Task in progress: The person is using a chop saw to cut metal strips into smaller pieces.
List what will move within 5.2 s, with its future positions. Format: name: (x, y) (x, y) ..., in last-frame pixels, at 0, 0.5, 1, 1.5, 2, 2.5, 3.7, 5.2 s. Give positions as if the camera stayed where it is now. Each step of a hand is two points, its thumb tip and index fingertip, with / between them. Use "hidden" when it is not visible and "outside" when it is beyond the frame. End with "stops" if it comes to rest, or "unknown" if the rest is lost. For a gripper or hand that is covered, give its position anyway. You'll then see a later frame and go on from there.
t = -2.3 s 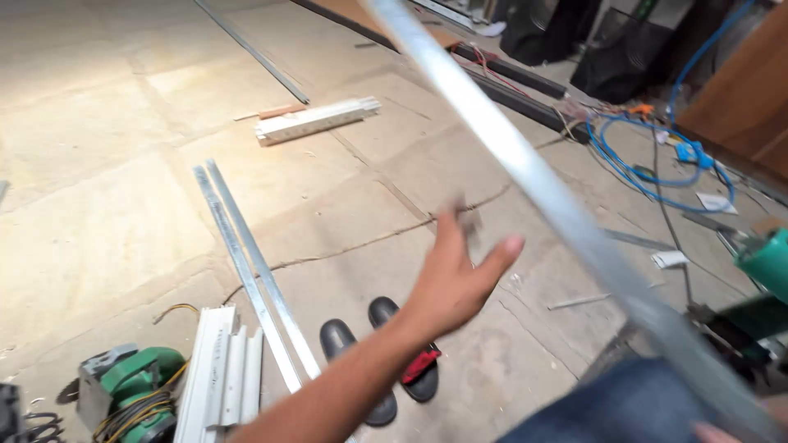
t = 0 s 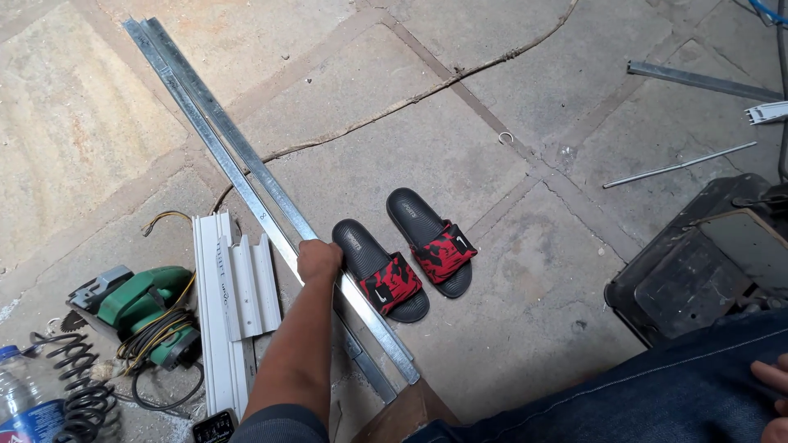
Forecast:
long galvanized metal strip: (283, 207) (290, 204) (302, 204) hidden hidden hidden hidden hidden
silver metal channel strip: hidden hidden hidden outside outside outside outside (732, 384)
metal channel strip marked 326: hidden hidden hidden hidden hidden hidden (726, 394) (670, 372)
left hand: (331, 243)/(310, 249) (331, 240)/(309, 247) (332, 237)/(309, 241) (458, 351)/(466, 322) outside outside outside/(689, 432) (650, 401)/(635, 393)

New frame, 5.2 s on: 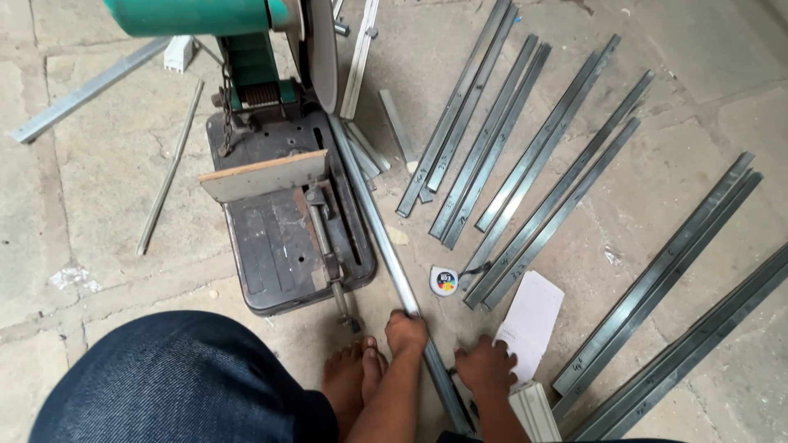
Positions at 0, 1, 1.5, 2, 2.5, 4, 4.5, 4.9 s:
silver metal channel strip: (396, 273) (444, 336) stops
metal channel strip marked 326: (399, 278) (498, 227) (548, 271) (510, 277) (529, 299) (559, 293) (608, 259) (609, 265)
left hand: (414, 313)/(406, 317) (523, 294)/(512, 295) (560, 217)/(482, 227) (509, 230)/(505, 235) (486, 237)/(490, 222) (531, 225)/(507, 235) (615, 258)/(589, 259) (611, 260)/(594, 265)
right hand: (458, 351)/(483, 342) (547, 323)/(557, 324) unknown

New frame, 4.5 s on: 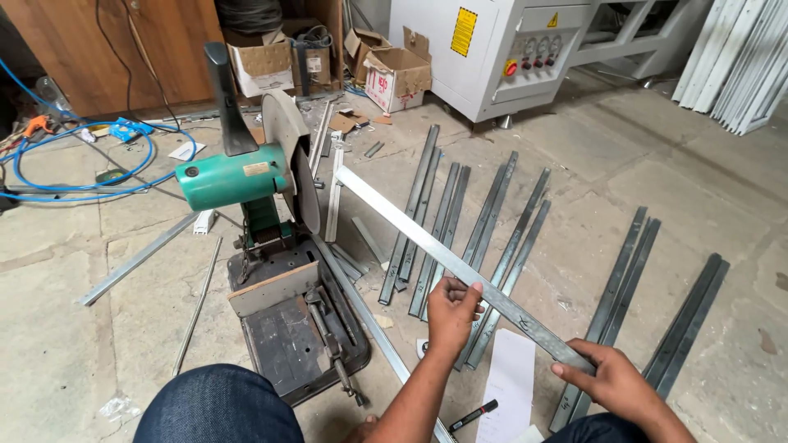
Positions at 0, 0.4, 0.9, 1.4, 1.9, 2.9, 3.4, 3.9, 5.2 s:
metal channel strip marked 326: (483, 288) (483, 291) (544, 331) (685, 247) (552, 314) (482, 304) (489, 309) (659, 242) (425, 307)
left hand: (477, 284)/(469, 290) (475, 286)/(472, 293) (498, 298)/(457, 255) (562, 358)/(538, 347) (539, 320)/(525, 291) (448, 293)/(451, 280) (466, 307)/(465, 289) (603, 372)/(564, 286) (396, 272)/(403, 274)
right hand: (550, 368)/(557, 363) (550, 366)/(562, 369) (585, 364)/(601, 347) (653, 290)/(638, 252) (650, 328)/(612, 333) (532, 311)/(510, 315) (553, 323)/(529, 323) (638, 222)/(633, 252) (481, 374)/(496, 359)

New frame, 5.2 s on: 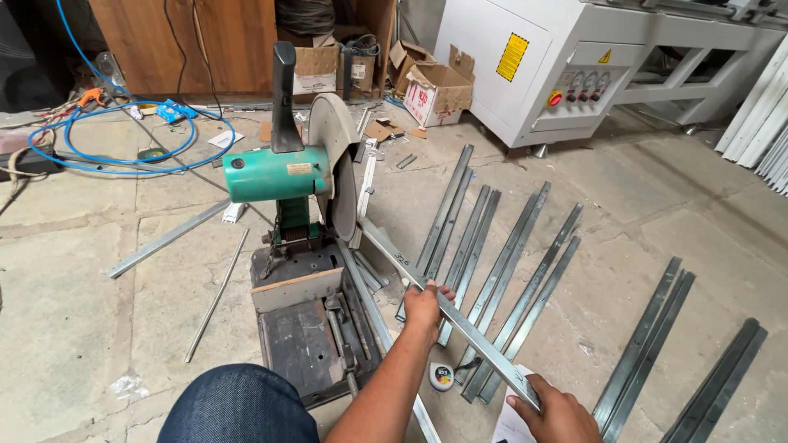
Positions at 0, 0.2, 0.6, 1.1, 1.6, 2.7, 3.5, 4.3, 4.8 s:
metal channel strip marked 326: (458, 320) (460, 322) (458, 326) (457, 326) (464, 328) (464, 315) (466, 302) (448, 346) (422, 347)
left hand: (431, 281)/(438, 283) (430, 279)/(435, 283) (436, 280)/(436, 284) (430, 282)/(433, 287) (426, 287)/(429, 279) (445, 274)/(436, 287) (448, 277)/(433, 276) (427, 301)/(417, 305) (402, 297)/(398, 299)
right hand: (512, 398)/(528, 385) (505, 397)/(523, 382) (504, 396)/(521, 383) (508, 396)/(521, 387) (516, 397)/(531, 370) (520, 385)/(542, 376) (539, 361)/(523, 348) (507, 403)/(501, 433) (444, 405)/(455, 401)

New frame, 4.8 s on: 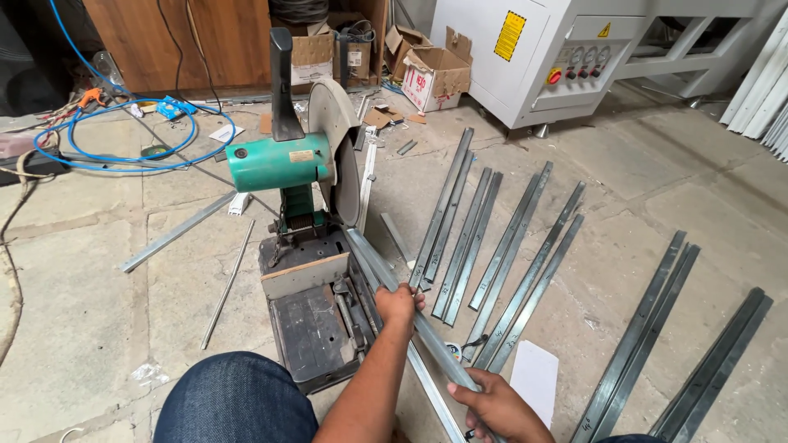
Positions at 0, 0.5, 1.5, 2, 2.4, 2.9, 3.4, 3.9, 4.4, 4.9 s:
left hand: (404, 282)/(400, 285) (392, 282)/(381, 282) (398, 282)/(393, 282) (399, 282)/(394, 280) stops
right hand: (448, 384)/(459, 380) (426, 369)/(436, 366) stops

